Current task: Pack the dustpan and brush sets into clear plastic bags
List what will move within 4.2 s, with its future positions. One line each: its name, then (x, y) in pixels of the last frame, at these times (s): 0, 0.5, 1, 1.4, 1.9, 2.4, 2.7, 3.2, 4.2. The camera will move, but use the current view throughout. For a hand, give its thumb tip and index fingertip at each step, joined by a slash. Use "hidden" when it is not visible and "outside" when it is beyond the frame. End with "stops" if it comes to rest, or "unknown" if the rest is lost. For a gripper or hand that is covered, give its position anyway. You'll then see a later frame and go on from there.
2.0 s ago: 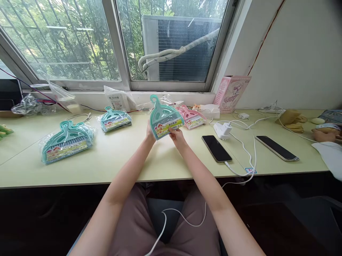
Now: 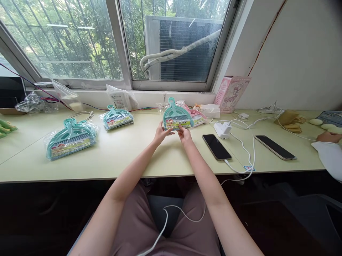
left hand: (174, 128)/(168, 123) (180, 135)/(178, 141) (165, 120)/(170, 122) (166, 121)/(166, 122) (170, 124)/(168, 123) stops

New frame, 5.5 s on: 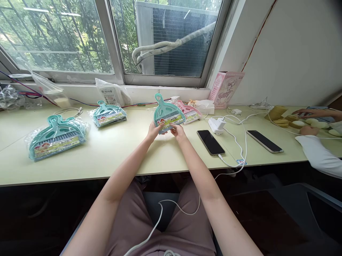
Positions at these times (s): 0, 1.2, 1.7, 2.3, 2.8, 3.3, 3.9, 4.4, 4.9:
teal dustpan and brush set in clear bag: (168, 116) (163, 114) (161, 114) (162, 116) (163, 116) (163, 116) (157, 116) (154, 117) (154, 119)
left hand: (167, 122)/(164, 122) (161, 121)/(157, 119) (159, 120)/(155, 118) (160, 121)/(157, 119) (160, 122)/(158, 120) (161, 122)/(158, 121) (156, 121)/(153, 119) (148, 123)/(149, 122) (148, 124)/(147, 124)
right hand: (170, 124)/(172, 123) (169, 125)/(169, 124) (166, 127)/(168, 123) (163, 129)/(164, 127) (165, 127)/(166, 125) (166, 129)/(167, 126) (168, 127)/(167, 124) (174, 126)/(169, 116) (168, 125)/(168, 114)

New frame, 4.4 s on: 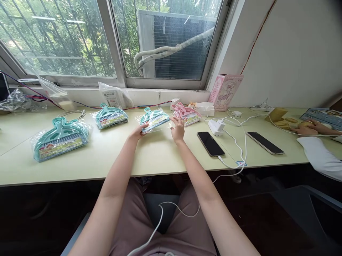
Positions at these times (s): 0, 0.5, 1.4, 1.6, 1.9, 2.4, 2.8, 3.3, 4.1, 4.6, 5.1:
teal dustpan and brush set in clear bag: (154, 119) (154, 121) (154, 125) (155, 125) (156, 124) (156, 123) (157, 124) (160, 124) (166, 118) (164, 117) (163, 114)
left hand: (149, 125)/(149, 123) (148, 126)/(147, 126) (148, 124)/(149, 124) (150, 128)/(150, 126) (152, 129)/(152, 128) (153, 129)/(152, 130) (154, 130)/(153, 130) (156, 130)/(156, 129) (160, 127)/(159, 122) (154, 120)/(155, 122) (151, 119)/(143, 114)
right hand: (174, 128)/(169, 118) (168, 127)/(168, 116) (166, 126)/(162, 125) (167, 125)/(164, 127) (168, 125)/(166, 127) (168, 126)/(168, 124) (168, 128)/(169, 127) (171, 129)/(172, 127) (176, 126)/(178, 124) (174, 125)/(175, 123) (173, 124)/(174, 121)

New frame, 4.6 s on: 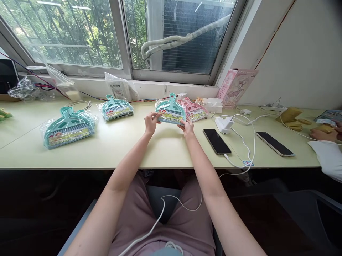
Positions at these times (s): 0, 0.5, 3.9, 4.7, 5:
teal dustpan and brush set in clear bag: (170, 111) (169, 108) hidden (116, 112) (115, 111)
left hand: (160, 113)/(161, 116) (157, 113)/(149, 107) unknown
right hand: (180, 120)/(181, 118) (179, 118)/(180, 116) (175, 124)/(173, 122) (184, 115)/(183, 111) (187, 117)/(184, 114)

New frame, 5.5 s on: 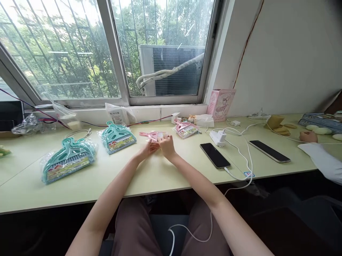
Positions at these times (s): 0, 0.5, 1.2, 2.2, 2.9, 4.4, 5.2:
pink dustpan and brush set in clear bag: (155, 137) (152, 138) (148, 135) (150, 136) (151, 136) (153, 138) (158, 139)
left hand: (154, 138)/(158, 143) (146, 140)/(143, 135) (140, 138)/(136, 134) (142, 137)/(140, 133) (140, 135)/(140, 134) (144, 137)/(144, 136) (148, 140)/(150, 140)
right hand: (161, 142)/(158, 141) (152, 148)/(152, 145) (158, 144)/(157, 138) (164, 134)/(168, 131) (160, 140)/(162, 141) (158, 142)/(162, 137) (160, 142)/(166, 137)

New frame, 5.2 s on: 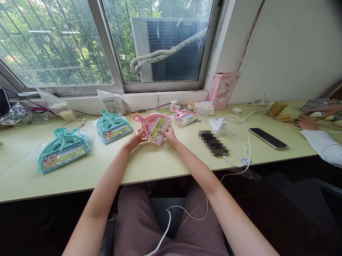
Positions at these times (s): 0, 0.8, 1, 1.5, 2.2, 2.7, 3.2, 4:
pink dustpan and brush set in clear bag: (155, 128) (161, 126) (152, 138) (154, 137) (156, 129) (153, 128) (151, 135) (152, 130)
left hand: (145, 129)/(146, 129) (118, 124)/(126, 124) (132, 123)/(138, 126) (141, 132)/(138, 133) (145, 134)/(143, 131) (138, 128)/(136, 128) unknown
right hand: (157, 131)/(164, 125) (165, 130)/(168, 122) (161, 140)/(159, 130) (161, 139)/(158, 129) (161, 131)/(164, 124) (159, 130)/(162, 124) (156, 137)/(156, 129) (159, 130)/(162, 123)

